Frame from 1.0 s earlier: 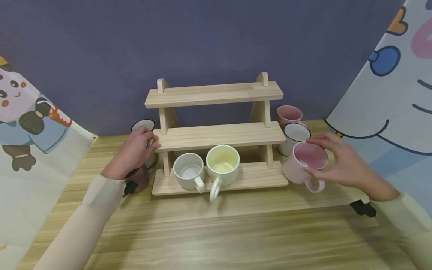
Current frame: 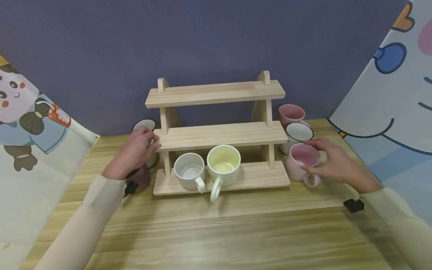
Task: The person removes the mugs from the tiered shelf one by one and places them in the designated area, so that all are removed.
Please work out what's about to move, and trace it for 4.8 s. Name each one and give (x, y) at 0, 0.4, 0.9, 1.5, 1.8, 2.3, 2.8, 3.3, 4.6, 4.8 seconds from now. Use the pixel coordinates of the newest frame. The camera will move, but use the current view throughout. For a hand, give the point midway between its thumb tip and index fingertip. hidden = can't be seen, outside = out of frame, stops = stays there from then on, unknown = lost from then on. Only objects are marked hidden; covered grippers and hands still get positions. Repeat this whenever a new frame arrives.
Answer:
pale yellow mug: (223, 166) (223, 166) (223, 166) (223, 166) (223, 166) (223, 166) (223, 166) (223, 167) (289, 174) (302, 178)
right hand: (307, 157) (309, 158) (311, 157) (315, 155) (300, 151) (248, 156) (221, 162) (220, 164) (288, 170) (303, 175)

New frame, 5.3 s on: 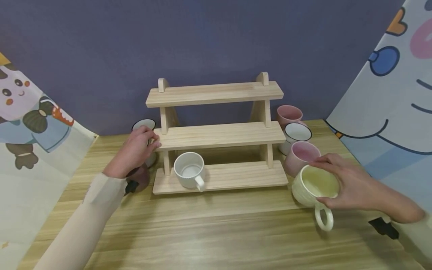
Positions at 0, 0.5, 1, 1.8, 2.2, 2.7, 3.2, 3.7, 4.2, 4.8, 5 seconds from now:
small plain white mug: (190, 170) (190, 170) (190, 170) (190, 170) (190, 170) (190, 170) (190, 170) (189, 168) (172, 181) (138, 207) (138, 210)
left hand: (158, 142) (159, 142) (159, 142) (158, 142) (159, 143) (159, 142) (186, 155) (194, 165) (177, 179) (140, 205) (139, 207)
right hand: (317, 184) (316, 182) (318, 181) (308, 164) (289, 141) (276, 132) stops

